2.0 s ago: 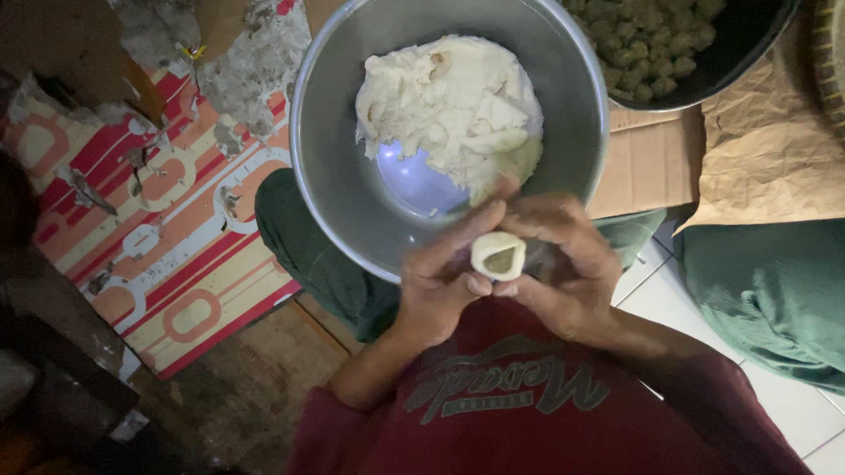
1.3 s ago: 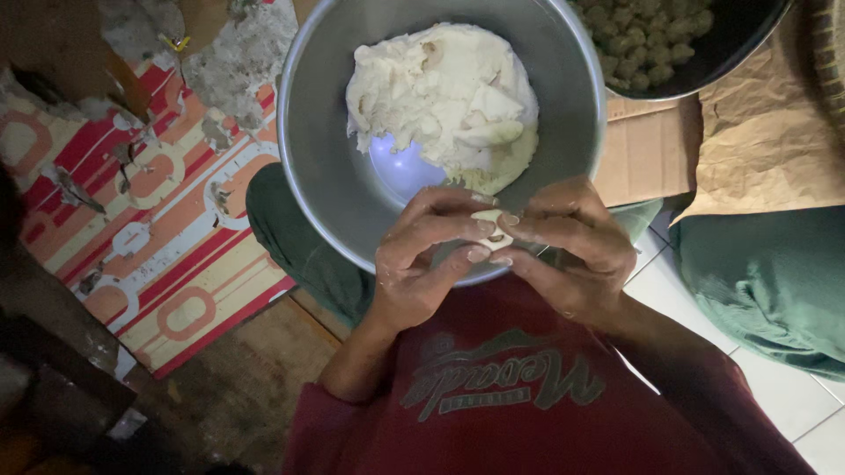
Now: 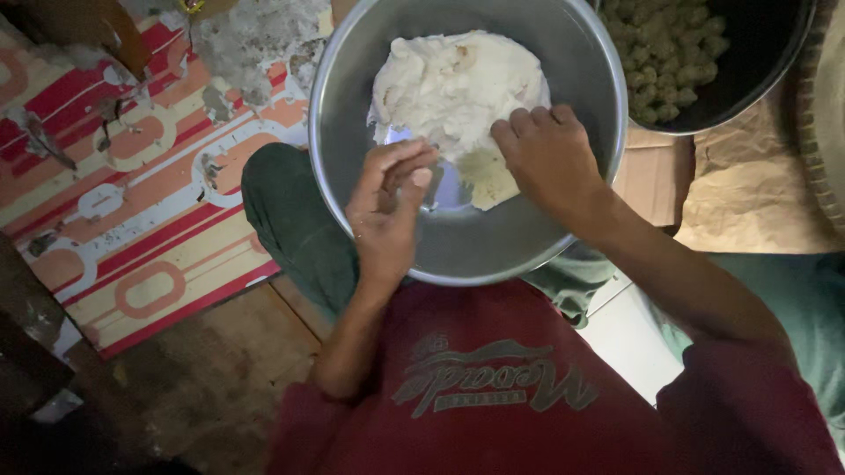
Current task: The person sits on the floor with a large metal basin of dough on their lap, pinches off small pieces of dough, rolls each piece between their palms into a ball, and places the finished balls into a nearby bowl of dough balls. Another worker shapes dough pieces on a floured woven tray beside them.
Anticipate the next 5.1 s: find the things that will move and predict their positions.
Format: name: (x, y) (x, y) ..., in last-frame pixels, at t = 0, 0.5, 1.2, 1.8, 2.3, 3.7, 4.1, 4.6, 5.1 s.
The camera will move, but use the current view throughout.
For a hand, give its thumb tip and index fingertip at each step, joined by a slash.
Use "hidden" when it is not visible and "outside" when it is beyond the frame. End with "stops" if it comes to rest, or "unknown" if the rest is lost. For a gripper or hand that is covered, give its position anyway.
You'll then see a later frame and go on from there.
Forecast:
small white dough piece: hidden (502, 186) (479, 229) (439, 175) (444, 171) (483, 267) (487, 249) (495, 231) (473, 226)
left hand: (428, 175)/(420, 145) (484, 189)/(490, 162) (439, 222)/(445, 147) (441, 179)/(447, 153) (451, 177)/(454, 162) (482, 284)/(495, 248) (458, 264)/(457, 206) (487, 251)/(492, 223) (475, 233)/(480, 197)
right hand: (521, 162)/(516, 138) (500, 195)/(503, 163) (473, 239)/(481, 152) (592, 61)/(605, 27) outside (489, 290)/(523, 249) (512, 288)/(536, 242) (504, 247)/(516, 230) (499, 246)/(501, 229)

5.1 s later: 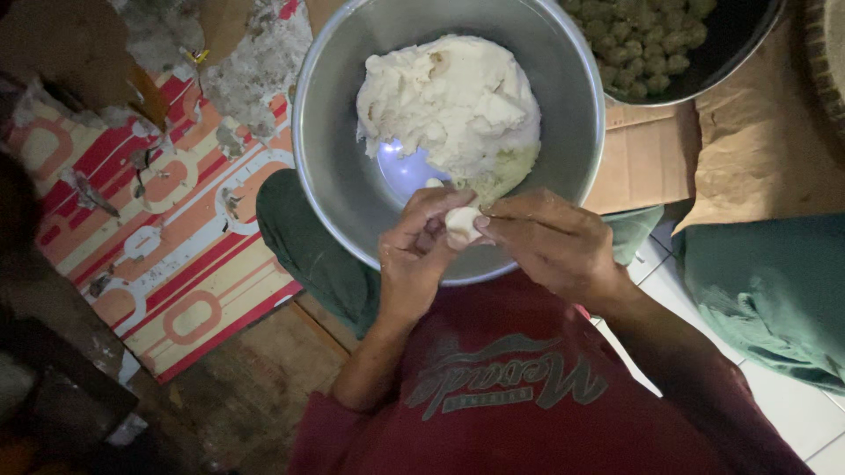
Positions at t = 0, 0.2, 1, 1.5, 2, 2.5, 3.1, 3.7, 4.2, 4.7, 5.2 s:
small white dough piece: (463, 223) (463, 216) (692, 87) hidden hidden hidden hidden hidden hidden hidden hidden
small white dough piece: hidden hidden hidden hidden hidden hidden (476, 188) (453, 205) (434, 219) (462, 181) (456, 191)
left hand: (467, 229)/(467, 193) (460, 228)/(459, 192) (433, 208)/(397, 146) (371, 185)/(345, 153) (379, 189)/(361, 165) (383, 182)/(367, 158) (462, 188)/(472, 168) (458, 212)/(454, 152) (362, 163)/(373, 102) (454, 189)/(463, 165) (469, 188)/(469, 170)
right hand: (492, 240)/(489, 222) (495, 241)/(493, 218) (634, 163)/(675, 111) (512, 146)/(489, 114) (492, 167)/(473, 152) (458, 197)/(441, 189) (486, 194)/(481, 166) (472, 222)/(470, 128) (447, 224)/(430, 187) outside outside

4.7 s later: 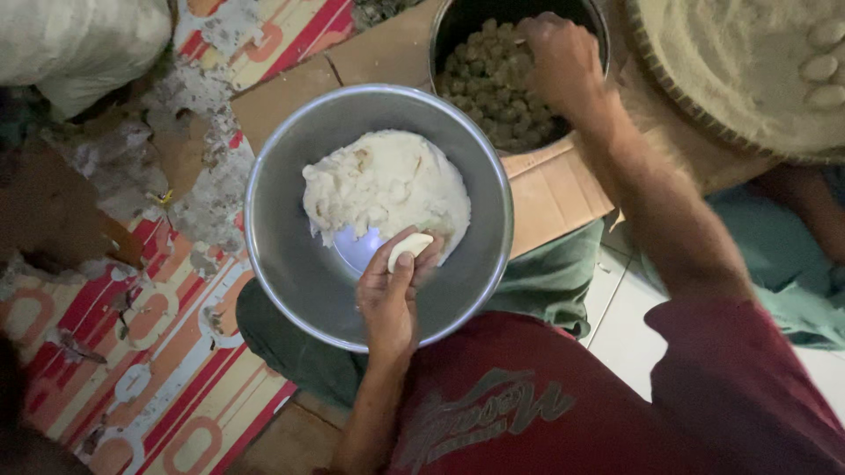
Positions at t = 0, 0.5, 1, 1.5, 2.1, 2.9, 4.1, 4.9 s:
small white dough piece: (409, 248) (405, 258) (449, 214) (444, 302) (431, 309) (438, 283) hidden hidden
greenish filling ball: hidden (510, 45) (480, 159) (443, 300) (435, 315) hidden hidden hidden
left hand: (403, 257)/(407, 234) (415, 253)/(412, 237) (448, 241)/(431, 220) (458, 326)/(443, 269) (419, 330)/(397, 273) (428, 293)/(404, 237) (361, 284)/(340, 267) (372, 265)/(341, 207)
right hand: (516, 65)/(508, 42) (512, 59)/(514, 36) (477, 218)/(464, 205) (447, 312)/(454, 293) (461, 332)/(458, 274) (447, 307)/(450, 271) (432, 223)/(395, 188) (375, 259)/(367, 188)

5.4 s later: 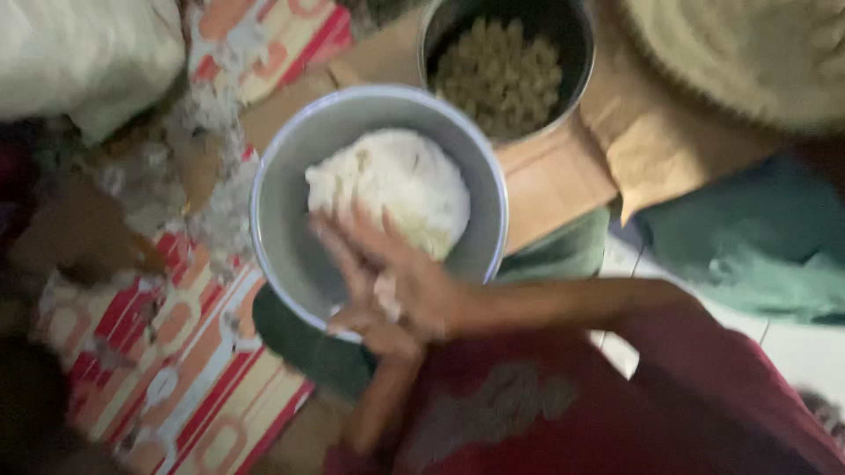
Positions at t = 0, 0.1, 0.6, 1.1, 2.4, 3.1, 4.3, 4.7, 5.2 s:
small white dough piece: (387, 296) (391, 272) (392, 264) (394, 255) (441, 269) (417, 259) (424, 257) (401, 263) (396, 265)
left hand: (371, 228)/(311, 218) (331, 303)/(342, 207) (344, 313)/(346, 224) (353, 317)/(345, 218) (394, 291)/(376, 207) (397, 269)/(400, 245) (418, 268)/(417, 239) (402, 265)/(402, 245) (403, 262)/(395, 250)
right hand: (365, 283)/(364, 207) (377, 265)/(381, 188) (379, 304)/(385, 192) (380, 246)/(378, 174) (419, 261)/(419, 185) (426, 285)/(417, 255) (456, 211)/(452, 174) (515, 101)/(486, 86) (489, 100)/(488, 59)

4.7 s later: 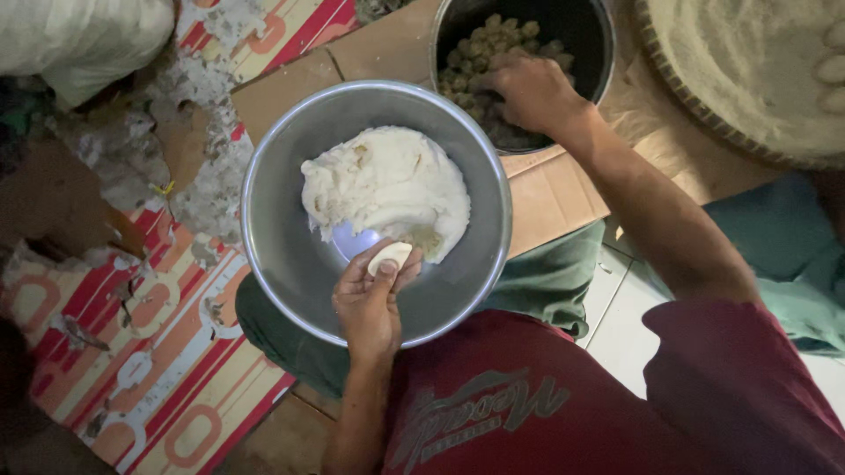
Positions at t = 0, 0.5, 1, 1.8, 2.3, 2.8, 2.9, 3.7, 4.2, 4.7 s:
small white dough piece: (389, 257) (384, 259) (444, 205) (431, 293) (429, 282) (421, 272) (430, 267) hidden hidden hidden
small white dough piece: hidden hidden hidden hidden hidden hidden hidden hidden (397, 241) (368, 247)
greenish filling ball: hidden (490, 77) hidden hidden (434, 282) hidden hidden hidden hidden hidden
left hand: (391, 260)/(391, 240) (391, 257)/(384, 244) (446, 235)/(423, 209) (428, 314)/(426, 293) (417, 296)/(411, 256) (422, 285)/(409, 248) (405, 277)/(414, 232) (340, 254)/(325, 229) (394, 245)/(390, 225) (358, 245)/(374, 241)
right hand: (511, 104)/(484, 87) (486, 104)/(489, 63) (465, 215)/(458, 199) (437, 329)/(442, 295) (441, 325)/(439, 275) (441, 308)/(445, 270) (434, 281)/(441, 246) (403, 218)/(390, 205) (409, 242)/(399, 219) (404, 248)/(401, 216)

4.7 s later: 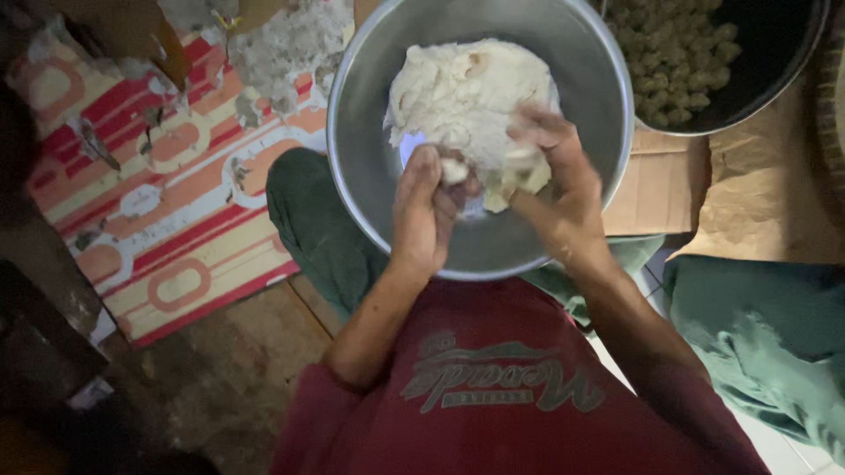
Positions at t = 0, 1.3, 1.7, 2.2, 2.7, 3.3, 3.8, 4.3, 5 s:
small white dough piece: (453, 170) (465, 177) (476, 184) (569, 153) (535, 205) (526, 246) (526, 246) (521, 233) hidden
greenish filling ball: hidden hidden hidden (568, 174) (544, 198) (538, 225) (532, 250) hidden hidden
left hand: (445, 163)/(461, 167) (473, 178)/(478, 158) (483, 182)/(488, 169) (551, 186)/(561, 142) (531, 257)/(516, 184) (506, 262)/(514, 252) (510, 253)/(519, 206) (504, 239)/(502, 183) (427, 189)/(417, 158)
right hand: (497, 187)/(511, 151) (642, 58)/(624, 24) (635, 50)/(631, 25) (584, 171)/(593, 139) (541, 229)/(559, 202) (517, 287)/(539, 266) (526, 290)/(545, 258) (524, 249)/(554, 221) (502, 147)/(497, 122)

